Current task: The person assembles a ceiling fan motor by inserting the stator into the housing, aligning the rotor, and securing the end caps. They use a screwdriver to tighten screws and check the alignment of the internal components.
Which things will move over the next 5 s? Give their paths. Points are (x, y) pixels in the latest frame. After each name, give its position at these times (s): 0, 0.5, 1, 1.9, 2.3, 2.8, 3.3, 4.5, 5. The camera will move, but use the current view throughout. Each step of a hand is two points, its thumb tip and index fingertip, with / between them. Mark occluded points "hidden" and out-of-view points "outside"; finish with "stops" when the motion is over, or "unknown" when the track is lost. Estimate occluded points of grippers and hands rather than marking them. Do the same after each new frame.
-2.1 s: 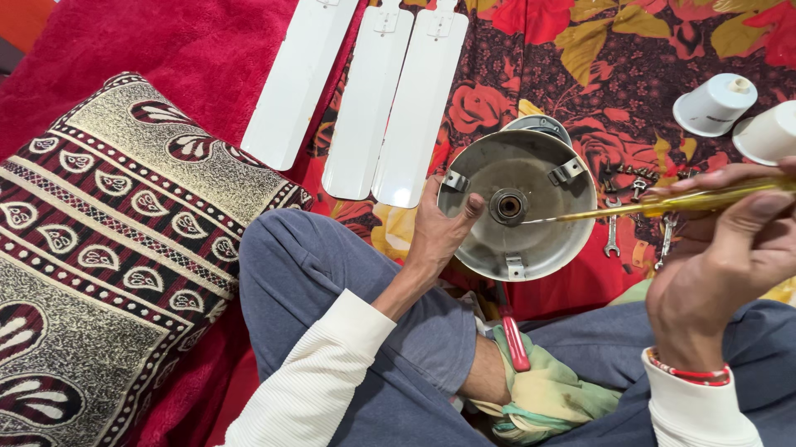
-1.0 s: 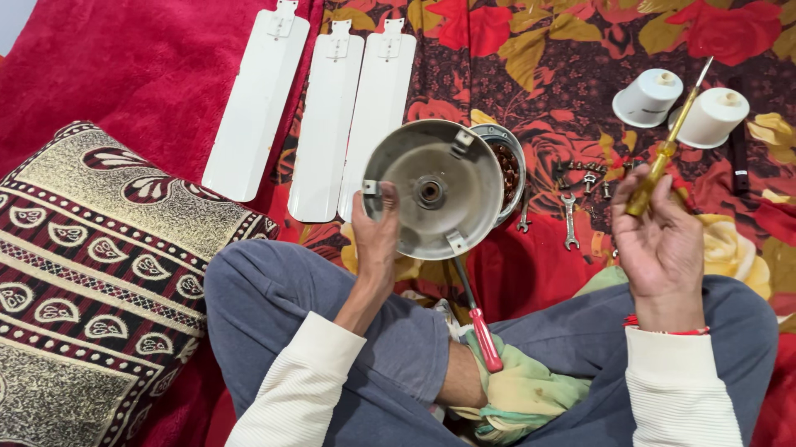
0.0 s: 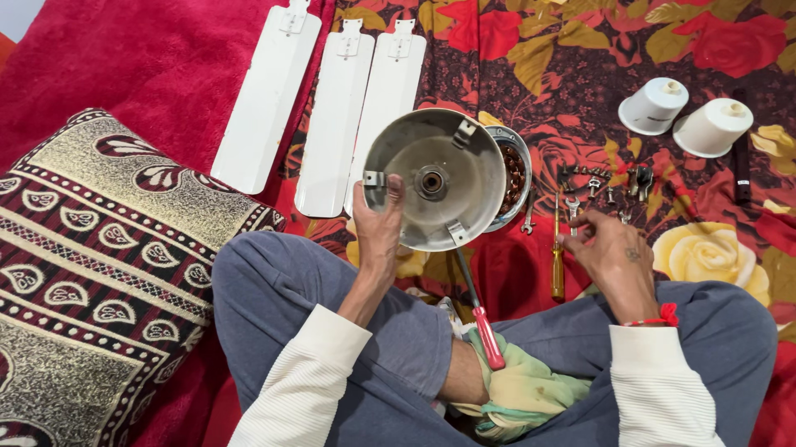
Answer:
round metal motor end cover: (434, 180) (452, 188) (460, 194) (469, 204) (474, 209) (521, 178) (715, 222) (706, 244) (706, 244)
left hand: (397, 184)/(391, 185) (414, 187)/(406, 189) (419, 192)/(414, 186) (428, 197)/(426, 190) (407, 185)/(427, 200) (383, 188)/(418, 182) (386, 188)/(413, 186) (435, 216)/(440, 188) (444, 207)/(441, 190)
right hand: (561, 240)/(577, 225) (544, 212)/(541, 206) (551, 198)/(507, 185) (557, 196)/(504, 183) (549, 198)/(521, 190) (592, 194)/(546, 206) (703, 252)/(672, 222) (534, 207)/(540, 190) (540, 206)/(540, 191)

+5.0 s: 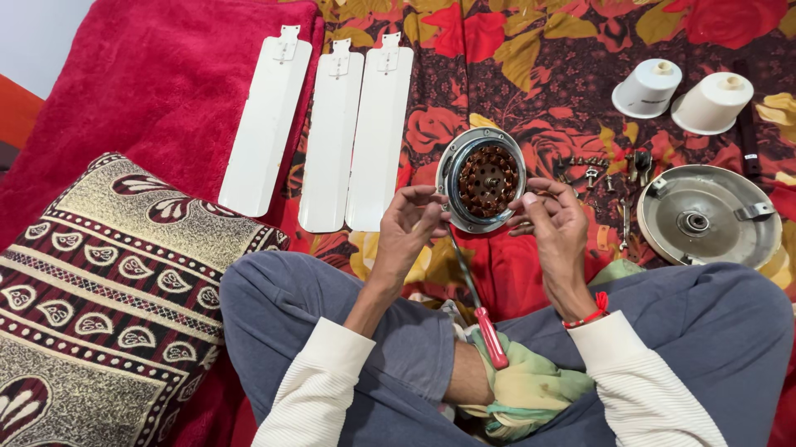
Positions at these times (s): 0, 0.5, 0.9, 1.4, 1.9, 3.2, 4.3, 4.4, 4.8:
fan motor housing with copper-wound stator: (481, 180) (481, 180) (481, 180) (481, 180) (481, 182) (461, 180) (476, 154) (475, 155) (487, 161)
left hand: (434, 207)/(433, 191) (443, 188)/(434, 185) (438, 193)/(436, 182) (435, 199)/(437, 180) (448, 206)/(447, 186) (428, 186)/(443, 186) (448, 206)/(465, 188) (455, 212)/(471, 184) (461, 214)/(475, 183)
right hand: (530, 197)/(529, 183) (545, 194)/(545, 183) (544, 194)/(543, 182) (540, 197)/(541, 184) (529, 205)/(529, 193) (530, 192)/(503, 197) (565, 165)/(539, 147) (560, 159)/(535, 148) (545, 164)/(539, 163)

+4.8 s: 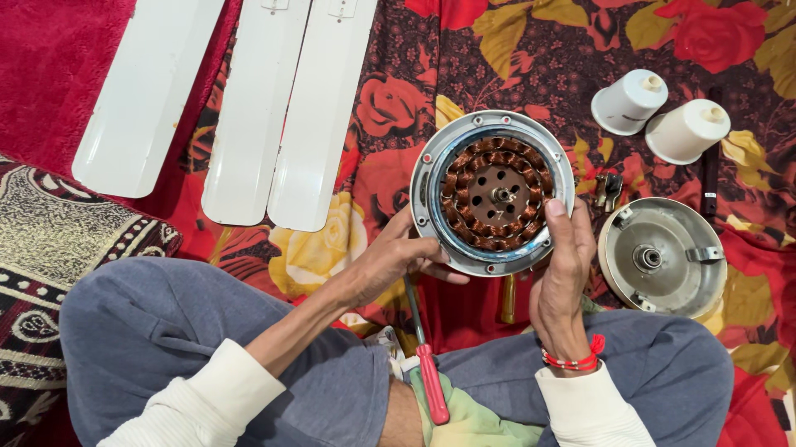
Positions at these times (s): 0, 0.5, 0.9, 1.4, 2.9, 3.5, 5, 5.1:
right hand: (558, 206)/(544, 198) (551, 225)/(549, 185) (567, 220)/(553, 203) (561, 211)/(550, 209) (553, 225)/(547, 200) (556, 224)/(547, 205) (564, 216)/(547, 201) (562, 209)/(548, 200)

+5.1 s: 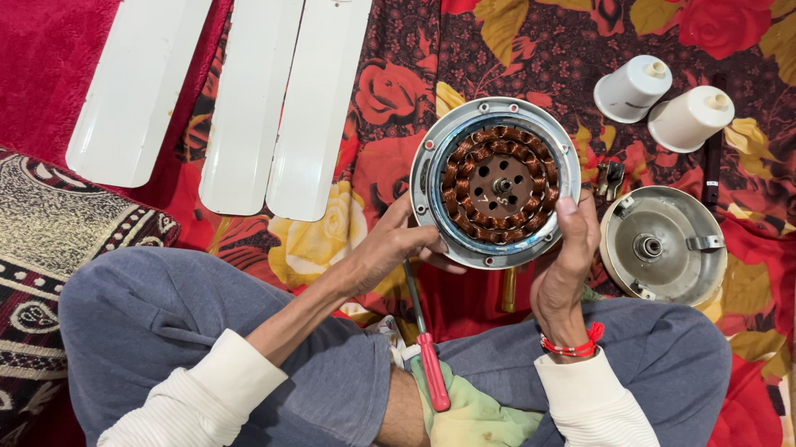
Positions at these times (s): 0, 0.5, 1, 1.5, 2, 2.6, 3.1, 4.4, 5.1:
left hand: (438, 234)/(458, 209) (437, 235)/(456, 199) (433, 233)/(449, 199) (434, 231)/(450, 207) (437, 232)/(453, 203) (438, 229)/(453, 199) (435, 231)/(454, 200) (441, 233)/(458, 195) (440, 233)/(456, 191)
right hand: (566, 199)/(551, 190) (548, 214)/(549, 192) (526, 227)/(542, 174) (530, 233)/(544, 170) (527, 227)/(544, 172) (527, 224)/(541, 173) (528, 228)/(543, 175) (543, 208)/(544, 176) (537, 216)/(544, 177)

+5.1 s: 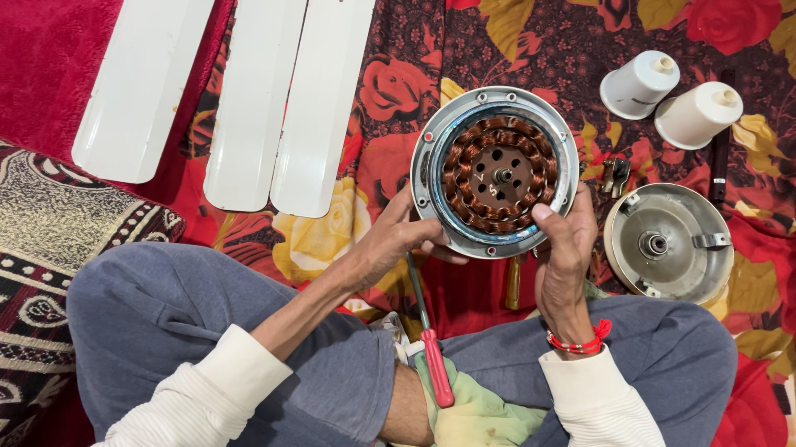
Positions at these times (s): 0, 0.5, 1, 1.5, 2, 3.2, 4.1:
right hand: (540, 211)/(547, 172) (547, 204)/(547, 171) (549, 202)/(548, 172) (548, 203)/(548, 169) (548, 201)/(548, 169) (540, 210)/(548, 168) (555, 200)/(549, 178)

